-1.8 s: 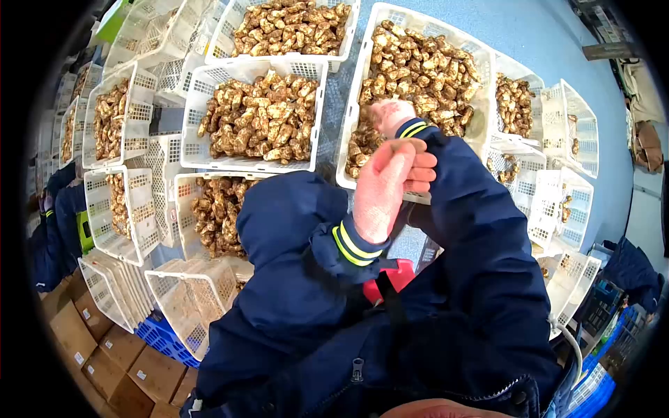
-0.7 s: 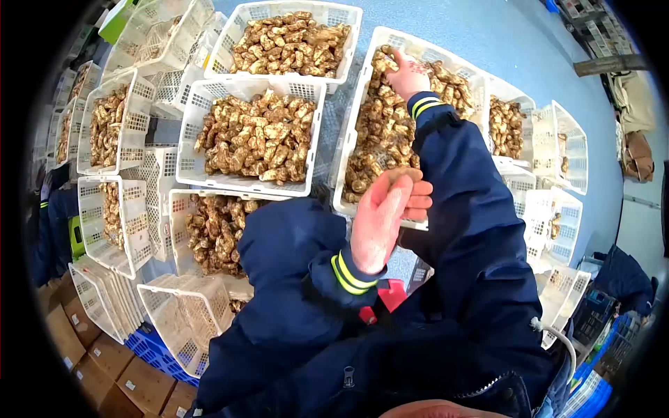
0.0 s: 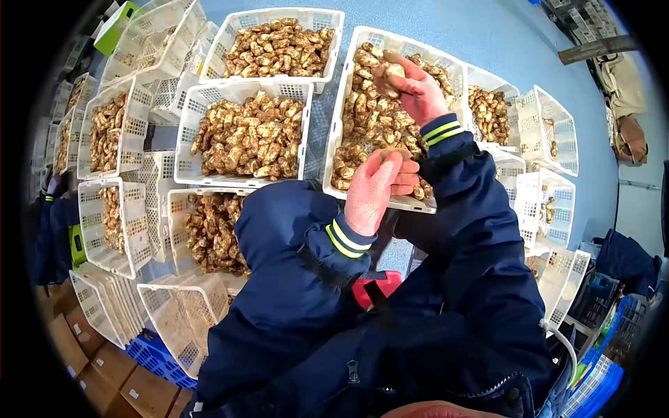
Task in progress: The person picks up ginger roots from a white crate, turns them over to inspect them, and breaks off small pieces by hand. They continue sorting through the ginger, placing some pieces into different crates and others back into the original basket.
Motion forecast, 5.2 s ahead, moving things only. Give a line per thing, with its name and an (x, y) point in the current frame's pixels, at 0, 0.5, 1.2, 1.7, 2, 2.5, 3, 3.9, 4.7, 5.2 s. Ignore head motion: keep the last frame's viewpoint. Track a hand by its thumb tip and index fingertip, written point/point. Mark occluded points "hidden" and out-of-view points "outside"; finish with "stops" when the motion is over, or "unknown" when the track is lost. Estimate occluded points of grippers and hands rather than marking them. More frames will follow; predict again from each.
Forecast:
short pale ginger root: (391, 76) (315, 28) hidden hidden hidden hidden hidden hidden hidden hidden
brown-tipped ginger root: hidden (370, 83) (394, 105) (413, 88) hidden hidden hidden hidden hidden hidden
thick cream-colored ginger root: hidden hidden hidden hidden (374, 102) (392, 135) (383, 128) (561, 126) hidden hidden
small brown ginger root: hidden hidden hidden hidden hidden hidden hidden hidden (362, 99) (391, 94)
left hand: (396, 152)/(406, 153) (387, 146)/(403, 147) (405, 153)/(416, 154) (411, 155)/(422, 160) (393, 144)/(403, 144) (406, 160)/(399, 147) (371, 126)/(412, 137) (383, 144)/(401, 146) (380, 146)/(401, 147) (379, 144)/(396, 143)
right hand: (395, 71)/(385, 54) (370, 83)/(369, 72) (405, 107)/(393, 83) (405, 90)/(407, 83) (377, 100)/(379, 94) (431, 119)/(413, 112) (418, 125)/(390, 102) (561, 135)/(556, 128) (357, 102)/(367, 96) (409, 94)/(395, 74)

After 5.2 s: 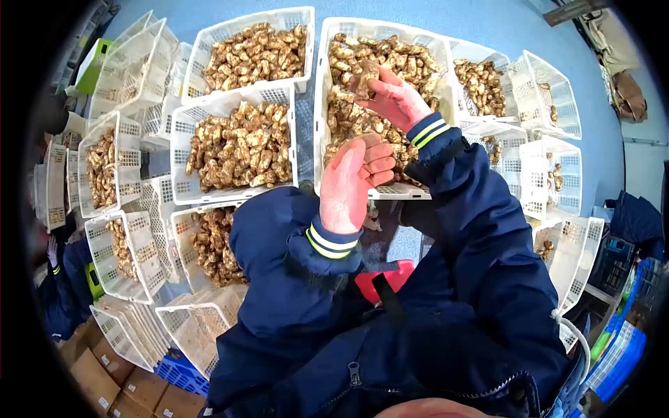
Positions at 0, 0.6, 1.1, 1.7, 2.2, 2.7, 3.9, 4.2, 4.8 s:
small brown ginger root: (366, 84) (394, 126) hidden hidden hidden hidden hidden hidden hidden
slender pale ginger root: hidden hidden (336, 88) (354, 95) (401, 106) (474, 72) hidden hidden hidden
long pale ginger root: hidden hidden hidden hidden hidden hidden (332, 104) (377, 105) (390, 119)
left hand: (355, 141)/(375, 136) (372, 146)/(386, 146) (341, 137)/(362, 133) (361, 141)/(378, 135) (383, 146)/(397, 147) (389, 152)/(402, 151) (356, 139)/(372, 133) (351, 132)/(382, 133) (373, 145)/(393, 143)
right hand: (383, 81)/(367, 61) (386, 119)/(384, 124) (328, 90)/(337, 78) (363, 86)/(347, 64) (406, 103)/(392, 85) (482, 68)/(469, 63) (336, 105)/(337, 99) (403, 98)/(376, 85) (403, 114)/(385, 100)

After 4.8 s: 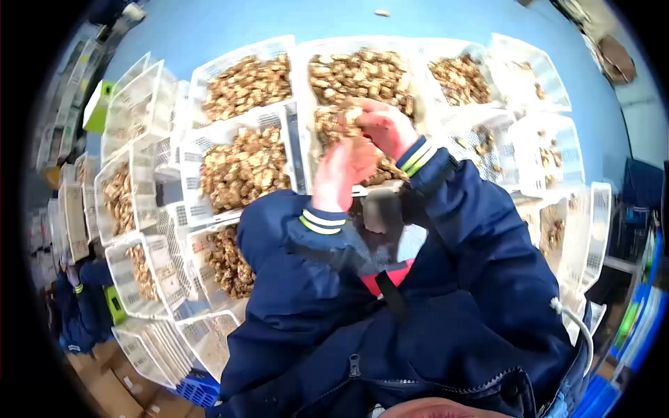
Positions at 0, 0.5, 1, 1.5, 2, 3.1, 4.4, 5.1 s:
long pale ginger root: (352, 117) (405, 93) hidden hidden hidden hidden hidden hidden
mottled tan ginger root: hidden hidden (324, 118) (344, 102) (360, 137) (264, 75) hidden hidden
thick ginger root with white flesh: hidden hidden hidden hidden hidden (397, 119) (340, 131) (339, 124)
left hand: (340, 140)/(360, 137) (349, 141)/(367, 141) (341, 137)/(362, 138) (337, 141)/(337, 132) (358, 142)/(365, 141) (263, 114)/(288, 95) (353, 142)/(344, 132) (326, 131)/(344, 124)
right hand: (361, 110)/(346, 103) (413, 85)/(407, 84) (325, 120)/(323, 107) (360, 80)/(352, 80) (361, 120)/(355, 117) (395, 124)/(402, 111) (357, 122)/(349, 111) (366, 108)/(351, 99)

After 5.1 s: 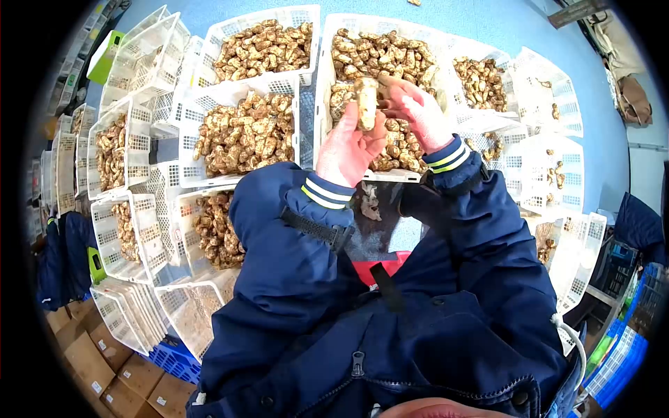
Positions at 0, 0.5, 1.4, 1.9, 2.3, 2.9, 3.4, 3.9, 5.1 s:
thick ginger root with white flesh: (367, 102) (365, 107) (363, 106) (372, 110) (374, 109) (375, 107) (371, 105) (391, 95) (402, 106)
left hand: (352, 107)/(372, 103) (352, 109)/(358, 108) (344, 103)/(361, 105) (357, 109)/(387, 120) (370, 118)/(375, 118) (369, 115)/(375, 114) (366, 119)/(365, 112) (349, 107)/(361, 94) (401, 144)/(397, 118)
right hand: (400, 92)/(383, 79) (380, 117)/(382, 106) (392, 102)/(396, 100) (396, 96)/(385, 78) (402, 91)/(396, 75) (398, 93)/(388, 79) (393, 97)/(385, 77) (416, 86)/(403, 65) (423, 133)/(413, 91)

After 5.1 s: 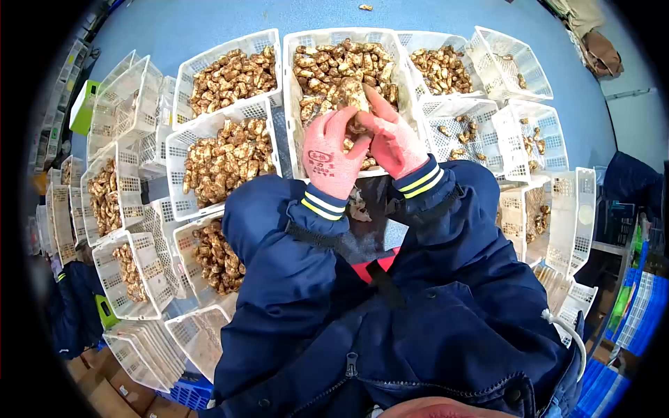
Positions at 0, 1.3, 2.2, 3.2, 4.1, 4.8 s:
large mottled brown ginger root: hidden (365, 93) (351, 81) (344, 97) (322, 113) (317, 116)
left hand: (362, 134)/(352, 111) (367, 140)/(365, 132) (337, 120)/(349, 122) (335, 118)/(353, 116) (288, 110)/(306, 91) (288, 112)/(300, 96)
right hand: (375, 117)/(363, 86) (369, 96)/(362, 89) (369, 77)/(351, 66) (358, 93)/(338, 78) (345, 126)/(328, 102) (344, 116)/(334, 98)

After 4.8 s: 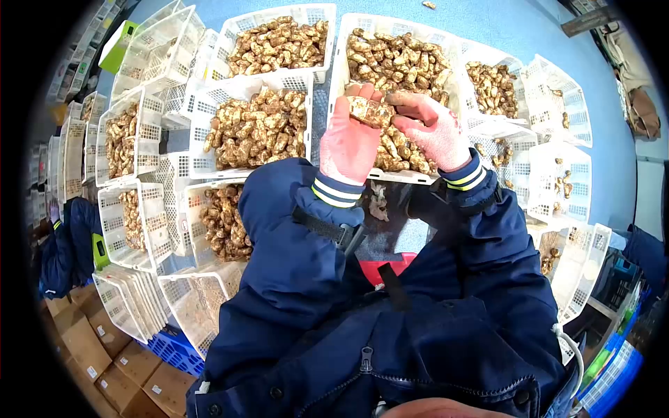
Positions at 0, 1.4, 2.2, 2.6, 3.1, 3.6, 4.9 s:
large mottled brown ginger root: (371, 112) (373, 119) (330, 106) hidden hidden hidden hidden
knobby tan ginger root: hidden hidden (415, 110) (410, 91) (411, 93) (395, 105) (419, 66)
left hand: (340, 100)/(356, 85) (359, 105)/(367, 89) (323, 99)/(320, 79) (239, 108)/(273, 88) (360, 105)/(372, 104) (360, 106)/(373, 103) (371, 105)/(384, 104)
right hand: (399, 120)/(393, 97) (463, 79)/(453, 69) (411, 117)/(417, 109) (417, 80)/(410, 72) (420, 85)/(400, 72) (392, 109)/(387, 96) (437, 56)/(430, 46)

